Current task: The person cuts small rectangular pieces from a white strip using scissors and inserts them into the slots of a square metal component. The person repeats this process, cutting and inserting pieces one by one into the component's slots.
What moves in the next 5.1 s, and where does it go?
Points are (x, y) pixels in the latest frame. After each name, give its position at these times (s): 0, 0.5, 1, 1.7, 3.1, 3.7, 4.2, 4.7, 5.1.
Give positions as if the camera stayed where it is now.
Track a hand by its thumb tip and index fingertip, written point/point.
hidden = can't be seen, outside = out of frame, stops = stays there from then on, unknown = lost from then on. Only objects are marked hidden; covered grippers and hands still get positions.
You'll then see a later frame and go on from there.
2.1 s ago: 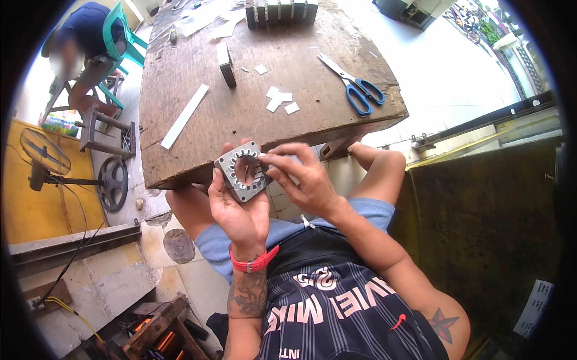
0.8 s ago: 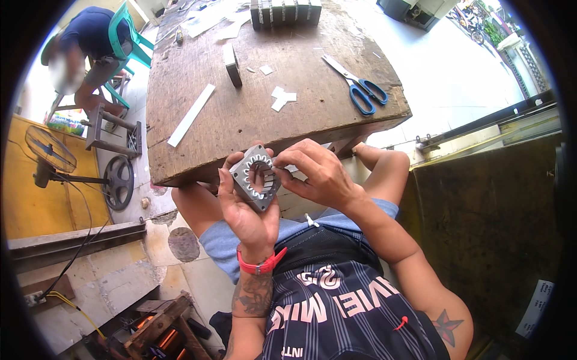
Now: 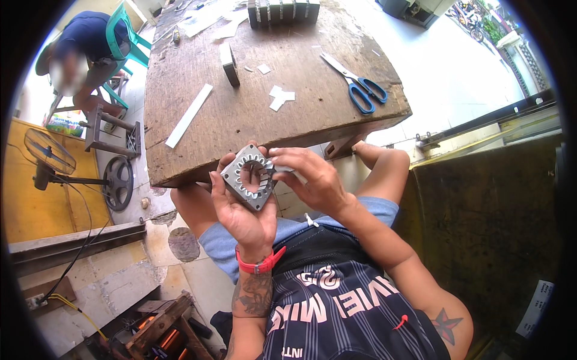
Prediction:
square metal stator core with white-lined slots: (250, 176) (242, 174) (242, 171) (244, 173) (254, 167) (253, 168) (256, 171) (243, 166) (238, 171)
small white insulation piece: (276, 104) (277, 101) (267, 157) (258, 159) hidden hidden hidden hidden hidden
small white insulation piece: (282, 97) (282, 97) (282, 97) (282, 97) (271, 156) (271, 160) hidden hidden hidden
small white insulation piece: (289, 95) (289, 95) (289, 95) (289, 95) (289, 95) (289, 95) (289, 95) (288, 95) (266, 150)
left hand: (207, 177)/(229, 154) (202, 178)/(224, 145) (206, 180)/(223, 144) (210, 182)/(225, 145) (226, 176)/(230, 141) (225, 177)/(230, 142) (220, 177)/(234, 140) (207, 170)/(223, 137) (209, 172)/(218, 142)
right hand: (276, 178)/(270, 159) (282, 101)/(281, 94) (276, 166)/(270, 149) (279, 171)/(264, 161) (277, 163)/(273, 149) (280, 169)/(273, 149) (295, 138)/(272, 149) (290, 97)/(294, 91) (278, 155)/(270, 139)

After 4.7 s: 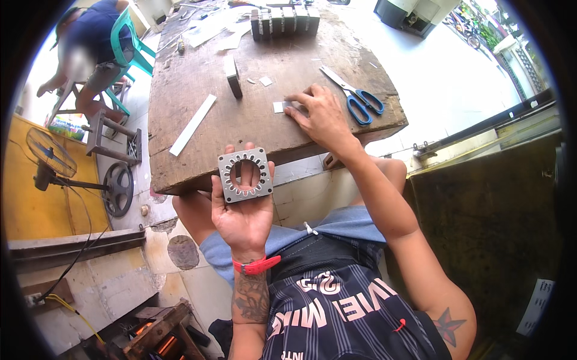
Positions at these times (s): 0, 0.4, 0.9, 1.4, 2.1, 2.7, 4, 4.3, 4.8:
small white insulation piece: (288, 107) (269, 160) (265, 173) (264, 165) hidden hidden hidden hidden hidden
small white insulation piece: (278, 107) (278, 107) (278, 107) (278, 107) (273, 165) (263, 167) hidden hidden hidden
small white insulation piece: (266, 81) (266, 81) (266, 81) (266, 81) (266, 81) (266, 81) (269, 81) (282, 121) (274, 170)
left hand: (210, 178)/(226, 147) (213, 180)/(221, 151) (228, 175)/(234, 148) (217, 177)/(228, 150) (211, 175)/(225, 148) (218, 179)/(228, 151) (200, 177)/(226, 151) (199, 176)/(226, 147) (208, 182)/(228, 148)
right hand: (290, 109)/(295, 103) (278, 165)/(271, 150) (283, 178)/(272, 168) (276, 173)/(271, 155) (279, 171)/(273, 154) (280, 183)/(269, 169) (269, 82)/(268, 76) (289, 122)/(285, 114) (279, 178)/(276, 160)

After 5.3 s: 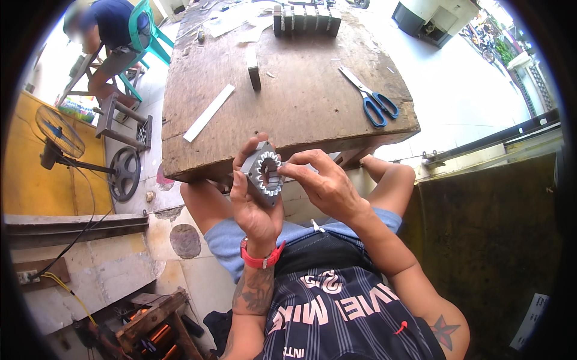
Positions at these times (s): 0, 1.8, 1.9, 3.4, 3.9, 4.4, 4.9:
square metal stator core with white-lined slots: (263, 174) (226, 23) (234, 24) hidden hidden hidden hidden
white insulation strip: (208, 112) (208, 112) (208, 112) (214, 114) (256, 104) (259, 104) (242, 121)
left hand: (229, 173)/(248, 138) (235, 22)/outside (242, 21)/outside (212, 126)/(205, 126) (257, 98)/(251, 99) (254, 94)/(252, 95) (242, 117)/(250, 108)
right hand: (293, 180)/(282, 167) (323, 108)/(328, 100) (323, 109)/(329, 101) (327, 101)/(330, 97) (329, 100)/(331, 97) (344, 94)/(347, 86) (385, 114)/(380, 95)

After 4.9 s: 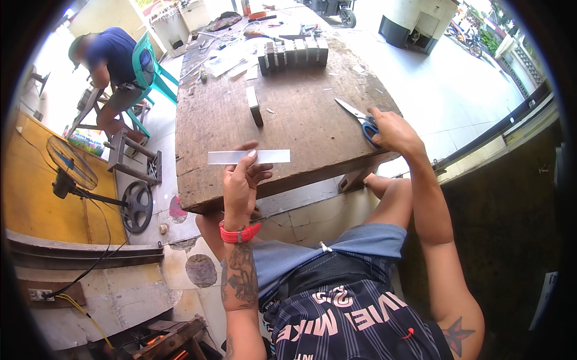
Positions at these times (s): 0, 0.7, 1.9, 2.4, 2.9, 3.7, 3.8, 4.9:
square metal stator core with mostly empty slots: (254, 107) (251, 120) (256, 116) stops
blue-handled scissors: (365, 121) (361, 121) (320, 166) (300, 188) (300, 191) stops
white insulation strip: (249, 157) (241, 96) (246, 175) (254, 168) (255, 169) (249, 169) (254, 170) (248, 173)
left hand: (248, 152)/(255, 143) (236, 85)/(250, 84) (254, 168)/(250, 160) (262, 159)/(258, 154) (263, 162)/(260, 155) (256, 161)/(251, 156) (261, 162)/(256, 157) (252, 161)/(248, 157)
right hand: (379, 134)/(372, 116) (373, 135)/(367, 120) (303, 184)/(305, 167) (287, 207)/(293, 195) (286, 207)/(292, 196) (287, 211)/(293, 199) stops

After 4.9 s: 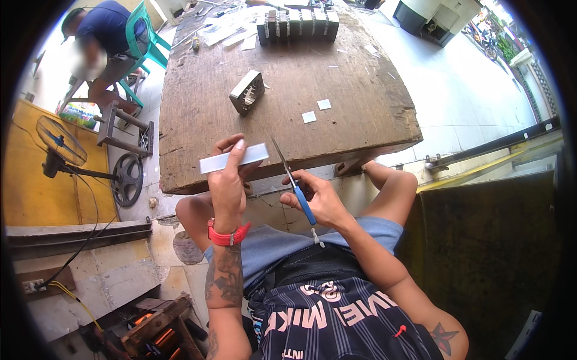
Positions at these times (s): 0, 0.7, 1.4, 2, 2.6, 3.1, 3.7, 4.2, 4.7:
blue-handled scissors: (295, 184) (303, 153) (290, 180) stops
white insulation strip: (234, 158) (252, 172) (249, 147) (249, 147) (239, 145) (256, 145) (251, 147) (262, 142) (263, 141)
left hand: (240, 143)/(237, 137) (257, 165)/(255, 155) (253, 142)/(250, 133) (253, 142)/(251, 134) (240, 140)/(241, 133) (255, 142)/(253, 135) stops
right hand: (279, 198)/(286, 186) (283, 162)/(286, 146) (274, 193)/(281, 179) (273, 193)/(281, 182) (277, 198)/(284, 183) (276, 198)/(283, 187) (275, 195)/(280, 186) (275, 198)/(283, 184) (273, 197)/(282, 181)

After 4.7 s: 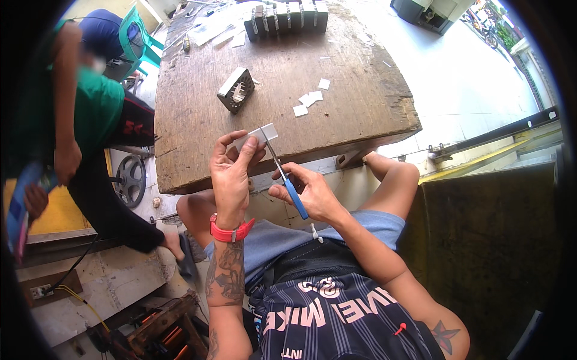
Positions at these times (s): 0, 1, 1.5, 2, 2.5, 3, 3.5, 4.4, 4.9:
square metal stator core with mostly empty slots: (236, 90) (236, 90) (236, 90) (236, 90) (236, 90) (236, 90) (236, 90) (232, 120) (259, 158)
blue-handled scissors: (285, 177) (287, 182) (287, 182) (294, 178) (285, 186) (283, 188) (374, 102) (380, 92) (380, 92)
white insulation strip: (255, 138) (262, 140) (256, 144) (234, 143) (254, 144) (256, 149) (258, 156) (303, 140) (277, 155)
left hand: (250, 141)/(244, 132) (253, 142)/(233, 134) (252, 142)/(240, 136) (230, 145)/(230, 133) (247, 148)/(230, 139) (250, 153)/(234, 143) (253, 163)/(224, 143) (203, 118)/(226, 118) (232, 160)/(256, 153)
right hand: (267, 194)/(277, 176) (272, 197)/(279, 183) (270, 197)/(278, 186) (279, 190)/(286, 180) (270, 201)/(277, 186) (270, 203)/(278, 194) (378, 117)/(384, 100) (306, 149)/(303, 127) (287, 163)/(282, 149)

